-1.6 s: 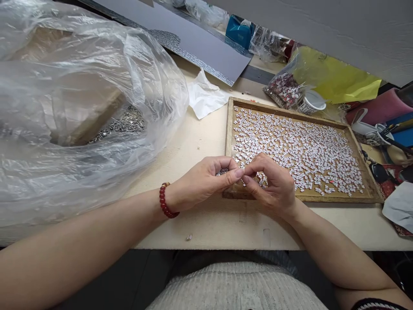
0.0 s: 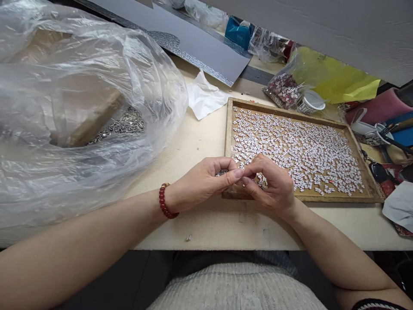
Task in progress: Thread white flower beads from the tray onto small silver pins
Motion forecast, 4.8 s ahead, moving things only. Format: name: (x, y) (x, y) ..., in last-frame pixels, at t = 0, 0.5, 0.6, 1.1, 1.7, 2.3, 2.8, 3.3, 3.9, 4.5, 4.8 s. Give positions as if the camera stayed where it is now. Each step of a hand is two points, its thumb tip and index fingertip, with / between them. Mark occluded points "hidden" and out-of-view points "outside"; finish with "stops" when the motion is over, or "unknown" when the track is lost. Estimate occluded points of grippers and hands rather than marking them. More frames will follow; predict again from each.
bunch of small silver pins: (222, 173) (222, 173) (222, 173) (221, 173) (222, 173) (221, 174) (221, 176) (221, 173) (215, 165) hidden hidden
left hand: (249, 174)/(238, 183) (248, 173)/(239, 183) (248, 173)/(239, 183) (248, 173)/(238, 182) (248, 173)/(239, 183) (249, 174)/(239, 184) (250, 177)/(238, 186) (249, 174)/(238, 184) (227, 150)/(236, 158) (235, 151)/(232, 164) (234, 148)/(228, 164)
right hand: (243, 178)/(242, 180) (243, 178)/(242, 181) (243, 178)/(242, 180) (244, 178)/(242, 180) (244, 178)/(242, 180) (243, 179)/(243, 181) (244, 180)/(242, 182) (244, 178)/(243, 181) (252, 167)/(250, 170) (245, 169)/(247, 175) (245, 170)/(246, 175)

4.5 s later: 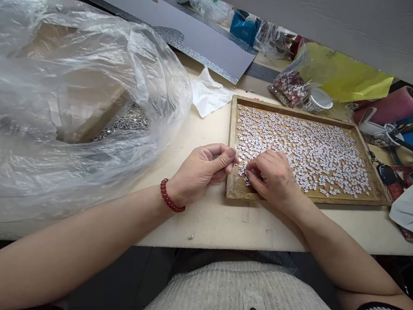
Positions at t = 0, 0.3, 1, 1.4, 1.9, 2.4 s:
bunch of small silver pins: hidden hidden (220, 166) (226, 175) (226, 176) (219, 162)
left hand: (240, 150)/(236, 163) (238, 146)/(232, 163) (249, 164)/(233, 175) (256, 180)/(237, 187) (255, 185)/(231, 192) (231, 149)/(241, 151)
right hand: (249, 168)/(250, 174) (248, 169)/(250, 175) (250, 171)/(247, 170) (246, 180)/(239, 179) (243, 190)/(245, 193) (253, 169)/(251, 171)

